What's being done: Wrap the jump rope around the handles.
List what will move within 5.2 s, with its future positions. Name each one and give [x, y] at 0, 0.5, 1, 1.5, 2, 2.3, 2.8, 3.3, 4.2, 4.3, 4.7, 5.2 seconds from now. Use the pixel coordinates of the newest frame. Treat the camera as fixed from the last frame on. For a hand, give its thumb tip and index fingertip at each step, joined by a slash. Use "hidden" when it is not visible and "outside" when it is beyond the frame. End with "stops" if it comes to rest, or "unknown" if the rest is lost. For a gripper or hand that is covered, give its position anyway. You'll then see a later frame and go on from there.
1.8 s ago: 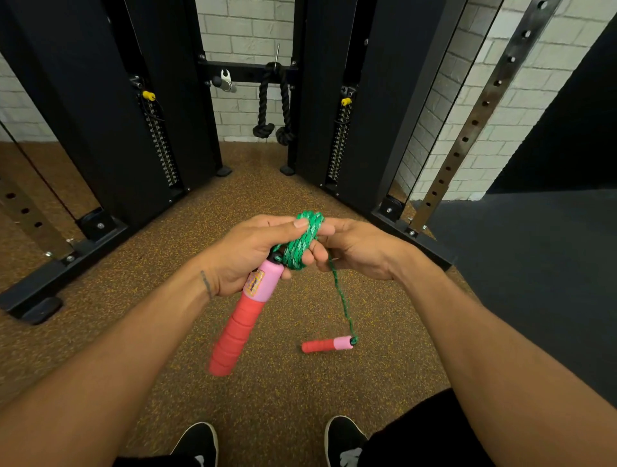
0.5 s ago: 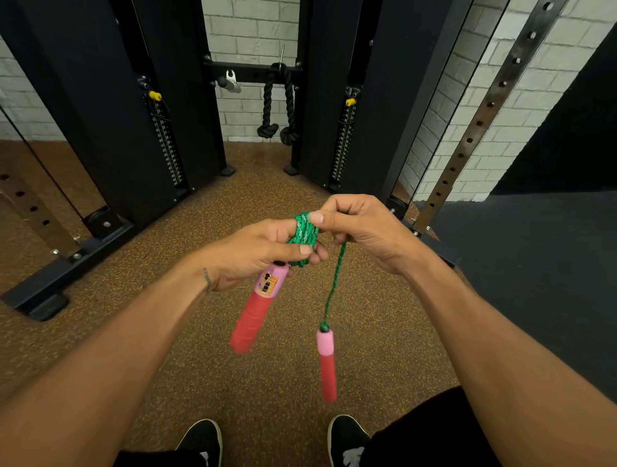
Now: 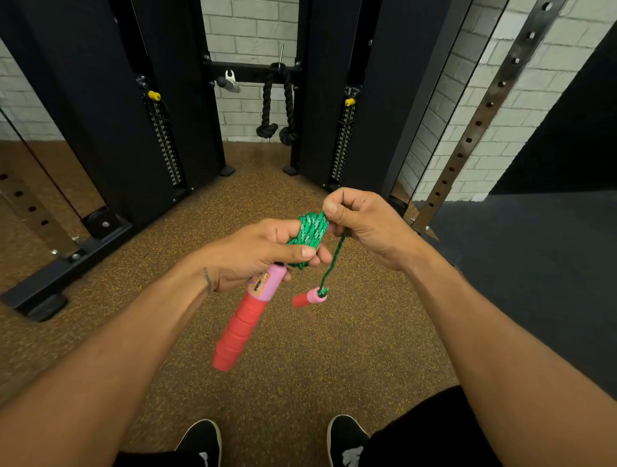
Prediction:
green jump rope with red and pink handles: [289, 262] [294, 262] [281, 242] [279, 251] [290, 263] [295, 267] [292, 270] [283, 253] [275, 257] stops
left hand: [316, 255]/[328, 247] [317, 245]/[340, 226] [290, 234]/[305, 185] [293, 253]/[311, 212] [307, 246]/[318, 240] [317, 255]/[332, 238] [316, 230]/[337, 234] [294, 200]/[317, 194] [299, 212]/[310, 212] [300, 210]/[307, 214] [302, 206]/[307, 216] [306, 208]/[300, 215]
right hand: [321, 208]/[323, 216] [316, 222]/[304, 226] [296, 260]/[279, 254] [298, 236]/[300, 249] [309, 217]/[315, 218] [316, 210]/[320, 217] [317, 200]/[306, 227] [304, 218]/[290, 217] [293, 219]/[289, 224] [291, 219]/[288, 222] [296, 229]/[282, 225] [291, 222]/[282, 226]

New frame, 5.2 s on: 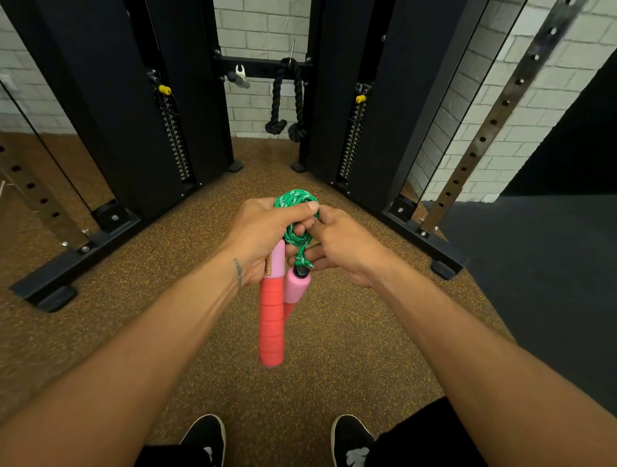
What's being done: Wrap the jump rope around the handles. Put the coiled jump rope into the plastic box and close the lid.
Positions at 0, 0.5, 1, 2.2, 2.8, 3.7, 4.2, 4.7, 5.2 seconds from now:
green jump rope with red and pink handles: [287, 258] [286, 258] [295, 252] [235, 281] [44, 450] outside outside outside outside
left hand: [318, 206]/[311, 212] [315, 206]/[307, 213] [319, 210]/[315, 206] [249, 217]/[245, 225] [61, 394]/[57, 376] outside outside outside outside
right hand: [301, 220]/[293, 223] [301, 223]/[294, 219] [310, 212]/[302, 205] [257, 234]/[242, 229] [79, 387]/[64, 390] outside outside outside outside

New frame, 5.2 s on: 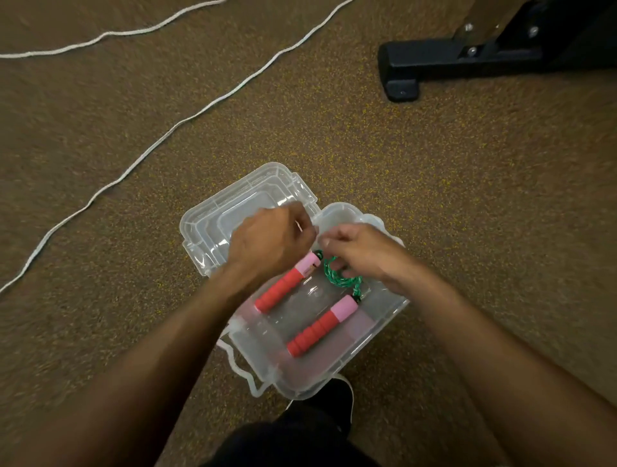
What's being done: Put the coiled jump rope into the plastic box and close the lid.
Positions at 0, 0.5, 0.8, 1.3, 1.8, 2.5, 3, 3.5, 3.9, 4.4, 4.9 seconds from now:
clear plastic box lid: [243, 218] [243, 218] [243, 218] [256, 231] [261, 207] [308, 283] [313, 288] [313, 286] stops
left hand: [313, 224]/[304, 229] [276, 180]/[271, 179] [265, 183]/[259, 161] [258, 167]/[251, 177] [280, 146]/[279, 161] [409, 298]/[395, 258] [415, 340]/[392, 278] [379, 345]/[387, 268] [379, 342]/[386, 266] [380, 340]/[385, 266] [386, 333]/[384, 266]
right hand: [324, 240]/[320, 248] [334, 188]/[332, 193] [321, 209]/[319, 209] [325, 212]/[324, 211] [332, 193]/[322, 190] [377, 229]/[372, 215] [392, 248]/[389, 223] [390, 251]/[386, 267] [393, 247]/[396, 237] [395, 248]/[402, 235] [398, 250]/[401, 241]

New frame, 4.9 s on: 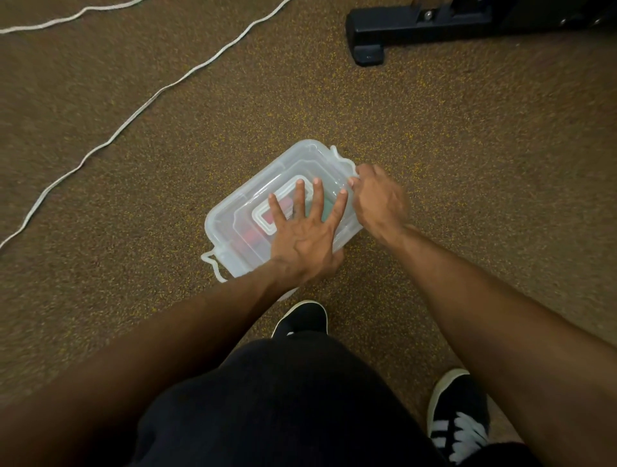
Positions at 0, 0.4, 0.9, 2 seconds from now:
left hand: [347, 245]/[342, 186] [293, 211]/[290, 176] [236, 241]/[227, 261] [237, 239]/[221, 267]
right hand: [354, 174]/[359, 172] [312, 224]/[310, 185] [265, 271]/[255, 216] [264, 268]/[256, 214]

